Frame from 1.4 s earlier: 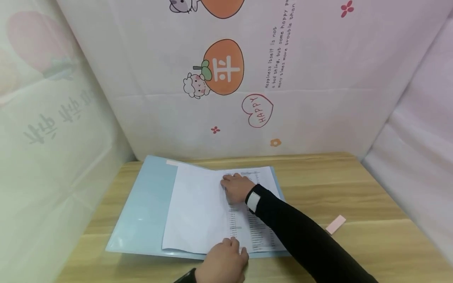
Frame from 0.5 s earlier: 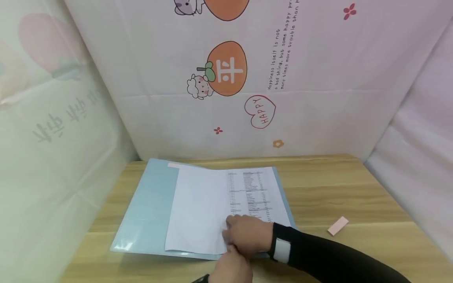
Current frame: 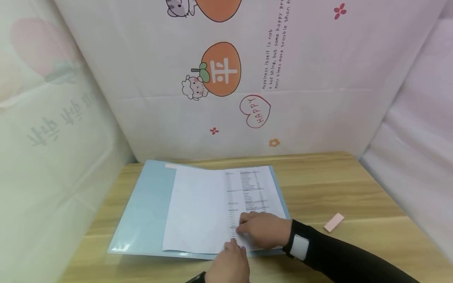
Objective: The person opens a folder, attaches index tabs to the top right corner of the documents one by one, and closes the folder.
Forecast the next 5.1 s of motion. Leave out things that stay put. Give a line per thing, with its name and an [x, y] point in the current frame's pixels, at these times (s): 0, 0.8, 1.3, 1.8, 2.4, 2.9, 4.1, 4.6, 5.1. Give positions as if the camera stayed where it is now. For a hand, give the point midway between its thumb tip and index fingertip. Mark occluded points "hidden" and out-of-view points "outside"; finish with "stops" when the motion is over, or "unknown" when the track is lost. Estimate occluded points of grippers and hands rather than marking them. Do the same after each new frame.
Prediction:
pink index tab pad: [333, 222] [334, 225] [326, 220] [280, 211] [243, 213] [241, 216] [241, 218] [231, 216] [277, 246]
pink index tab: hidden hidden hidden hidden hidden hidden hidden [249, 208] [276, 196]
left hand: [249, 263] [246, 260] [245, 261] [244, 258] [250, 213] [246, 215] [246, 216] [232, 205] [277, 248]
right hand: [249, 239] [341, 225] [334, 222] [289, 214] [252, 217] [248, 220] [254, 219] [263, 212] [290, 201]

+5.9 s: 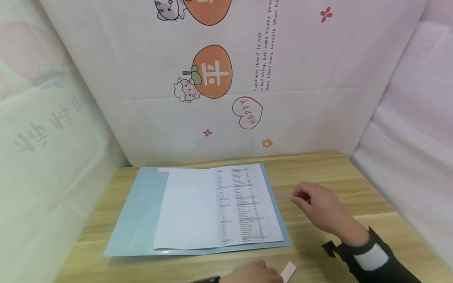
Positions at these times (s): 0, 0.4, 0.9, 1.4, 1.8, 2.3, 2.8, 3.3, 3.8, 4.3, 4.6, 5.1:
pink index tab pad: [288, 272] [306, 248] [323, 227] [314, 206] stops
pink index tab: [284, 196] [289, 195] [294, 192] [296, 191] [296, 190] [284, 188] [272, 178] [260, 167] [258, 168] [259, 168] [258, 168] [254, 169]
right hand: [298, 200] [302, 200] [307, 196] [309, 196] [308, 195] [296, 191] [280, 178] [267, 167] [264, 168] stops

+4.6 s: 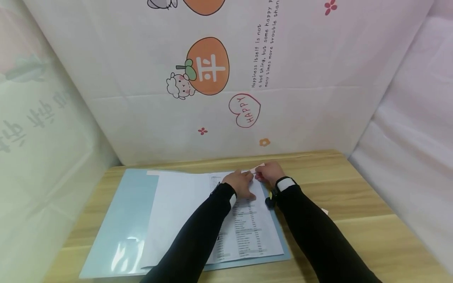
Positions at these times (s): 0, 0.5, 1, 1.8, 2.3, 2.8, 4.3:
printed document page: [243, 213] [243, 213] [243, 213] [243, 213] [243, 213] [243, 213] [238, 221]
left hand: [259, 187] [259, 187] [259, 200] [260, 202] unknown
right hand: [262, 170] [260, 168] [255, 174] [257, 179] [263, 190] [268, 221] [280, 227]

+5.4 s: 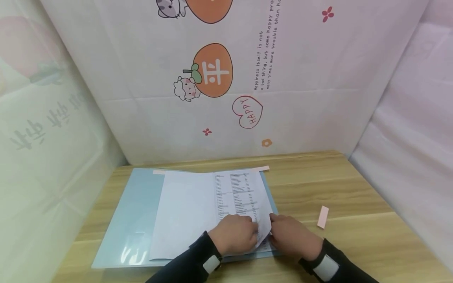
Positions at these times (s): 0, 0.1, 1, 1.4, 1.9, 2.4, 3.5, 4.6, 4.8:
pink index tab: [260, 169] [260, 169] [213, 178] [188, 183] [171, 181] [161, 174] stops
printed document page: [243, 208] [243, 205] [239, 203] [215, 205] [196, 211] [190, 213] stops
left hand: [261, 234] [265, 224] [246, 226] [224, 226] [195, 228] [176, 228] [235, 266] stops
right hand: [271, 234] [270, 234] [266, 236] [266, 235] [266, 235] [266, 235] [266, 235] [218, 235] [216, 226]

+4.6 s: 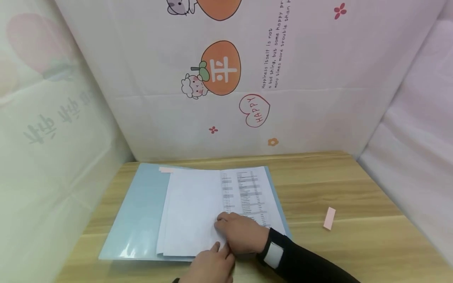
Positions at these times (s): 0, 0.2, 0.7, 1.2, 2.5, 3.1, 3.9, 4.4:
right hand: [222, 233] [221, 224] [220, 199] [217, 185] [226, 250] [259, 242] [324, 218] [341, 220]

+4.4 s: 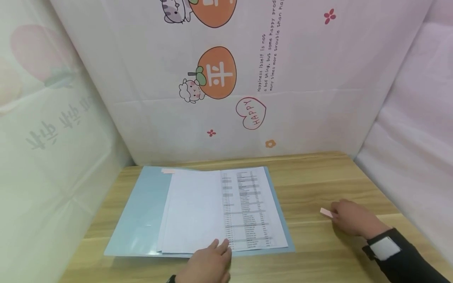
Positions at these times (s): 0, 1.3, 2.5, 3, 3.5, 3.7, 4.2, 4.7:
pink index tab pad: [327, 213] [258, 212] [232, 223] [233, 226] [232, 228] [227, 226] [220, 224] [264, 246]
pink index tab: hidden hidden hidden hidden hidden [234, 221] [248, 211] [272, 206]
left hand: [237, 266] [243, 261] [237, 223] [237, 223] [235, 225] [227, 219] [221, 217] [265, 250]
right hand: [336, 217] [263, 218] [241, 226] [244, 228] [244, 228] [247, 225] [261, 217] [284, 213]

